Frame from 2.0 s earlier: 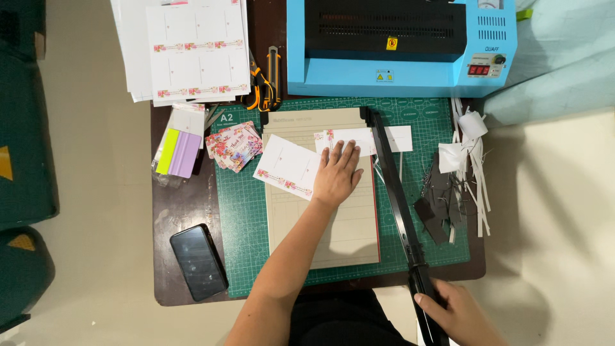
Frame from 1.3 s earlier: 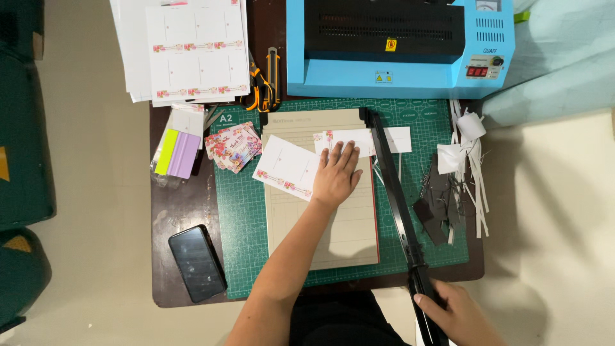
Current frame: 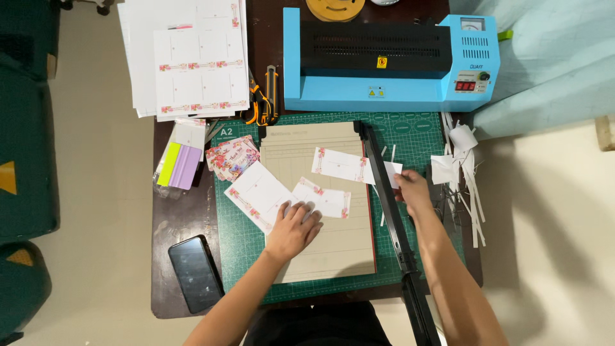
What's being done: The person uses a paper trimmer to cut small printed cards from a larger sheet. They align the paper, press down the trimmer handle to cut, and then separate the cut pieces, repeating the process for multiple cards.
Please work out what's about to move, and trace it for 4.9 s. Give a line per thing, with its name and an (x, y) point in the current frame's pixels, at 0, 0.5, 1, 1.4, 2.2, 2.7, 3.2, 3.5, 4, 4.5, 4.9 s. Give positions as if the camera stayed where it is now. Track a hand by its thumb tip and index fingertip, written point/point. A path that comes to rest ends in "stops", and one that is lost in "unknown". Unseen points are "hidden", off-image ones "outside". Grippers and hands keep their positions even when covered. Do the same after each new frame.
small white floral card: (336, 163) (341, 153) stops
small white floral card: (386, 173) (388, 154) stops
small white floral card: (331, 203) (336, 217) stops
left hand: (321, 227)/(319, 214) (355, 183)/(354, 162) stops
right hand: (396, 174)/(399, 174) (414, 178)/(418, 173) (415, 303)/(430, 284) (415, 303)/(429, 284) (415, 304)/(428, 284) (416, 303)/(429, 283) (414, 303)/(427, 284) (414, 303)/(426, 283) (414, 299)/(425, 283) stops

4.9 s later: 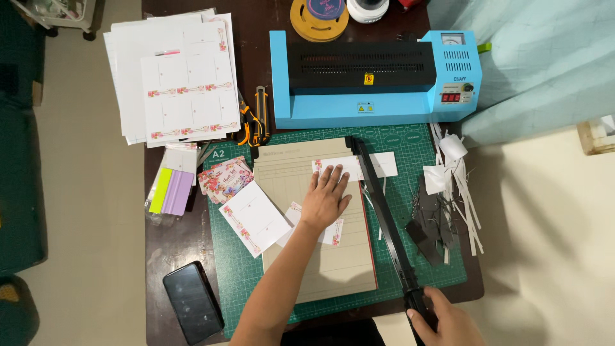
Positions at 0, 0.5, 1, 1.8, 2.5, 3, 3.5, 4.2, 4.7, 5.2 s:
black paper trimmer blade arm: (396, 248) (397, 247) (397, 247) (397, 247) (399, 249) (374, 235) (395, 249) (402, 247) stops
right hand: (411, 311)/(424, 291) (412, 313)/(425, 293) (413, 311)/(426, 290) (413, 310)/(426, 290) (411, 313)/(426, 313) (376, 298)/(388, 312) (408, 313)/(431, 331) (420, 309)/(445, 326) (420, 308)/(448, 325) (419, 308)/(450, 324)

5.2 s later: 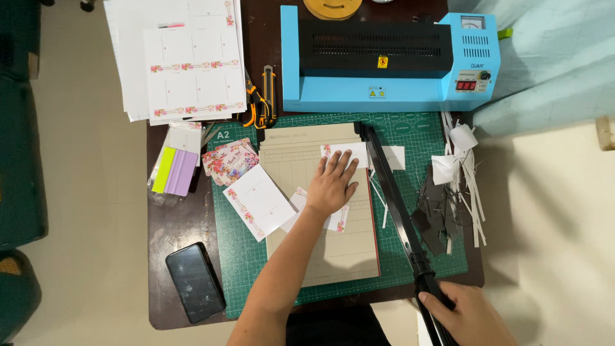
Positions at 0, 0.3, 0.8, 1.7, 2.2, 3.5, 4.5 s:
black paper trimmer blade arm: (407, 235) (408, 236) (408, 235) (409, 238) (387, 235) (403, 236) (402, 237)
right hand: (422, 295)/(452, 312) (421, 296)/(449, 314) (421, 296)/(449, 314) (421, 297)/(451, 314) (391, 298)/(411, 318) (414, 296)/(449, 307) (412, 295)/(445, 309)

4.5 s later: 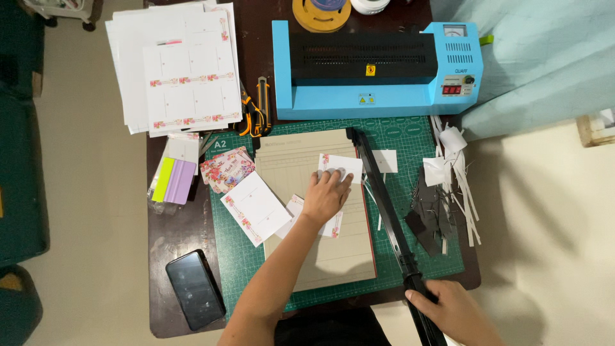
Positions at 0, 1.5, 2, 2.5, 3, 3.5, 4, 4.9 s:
left hand: (349, 190)/(351, 174) (345, 203)/(347, 190) (343, 180)/(349, 160) (353, 185)/(349, 164) stops

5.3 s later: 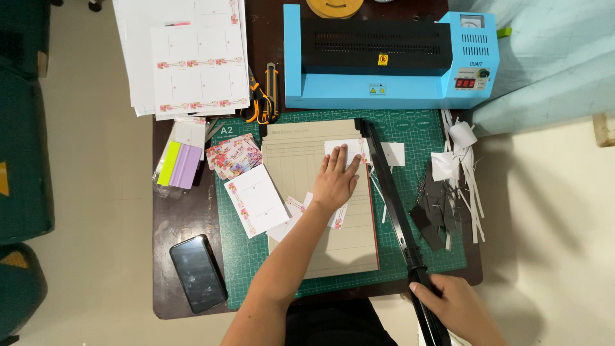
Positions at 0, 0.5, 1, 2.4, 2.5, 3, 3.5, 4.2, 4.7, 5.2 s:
black paper trimmer blade arm: (404, 232) (404, 232) (404, 233) (405, 232) (401, 232) (390, 230) stops
small white floral card: (347, 151) (347, 151) (347, 150) (347, 151) (347, 152) (349, 150) (335, 162) (334, 157) (320, 156) (298, 155)
small white floral card: (392, 154) (392, 154) (392, 154) (392, 154) (392, 154) (392, 154) (385, 154) (388, 154) (433, 158) (490, 232)
left hand: (357, 175)/(359, 156) (358, 175)/(359, 157) (358, 175)/(359, 156) (358, 176)/(359, 157) (357, 175)/(358, 157) (358, 174)/(360, 156) (323, 178)/(321, 147) (324, 175)/(312, 150) (310, 172)/(299, 148) (282, 163)/(268, 141)
right hand: (413, 287)/(446, 301) (413, 287)/(446, 301) (413, 287)/(444, 303) (412, 287)/(445, 303) (409, 289)/(438, 306) (427, 284)/(443, 317) (386, 167)/(388, 138) (384, 167)/(396, 148) (436, 165)/(433, 156) (488, 242)/(474, 210)

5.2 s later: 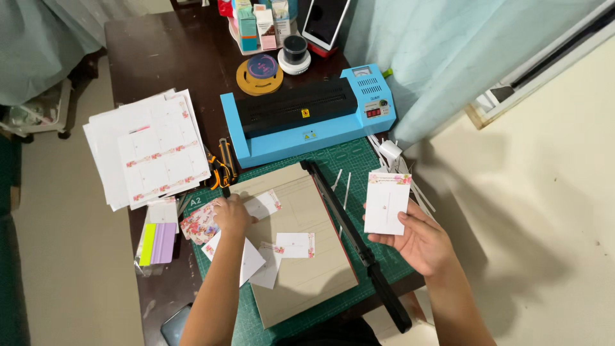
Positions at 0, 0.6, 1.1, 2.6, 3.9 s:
small white floral card: (262, 205) (251, 205) (246, 206) (312, 250) (247, 214)
small white floral card: (386, 204) (375, 227) (363, 229) (311, 247) (248, 210)
small white floral card: (295, 245) (295, 245) (295, 245) (295, 245) (308, 242)
left hand: (251, 216)/(234, 201) (242, 219)/(228, 204) (234, 217)/(230, 209) (304, 268)/(301, 276) (265, 275)/(269, 265)
right hand: (402, 216)/(385, 196) (393, 239)/(374, 222) (378, 240)/(364, 226) (317, 258)/(313, 253) (323, 248)/(328, 239)

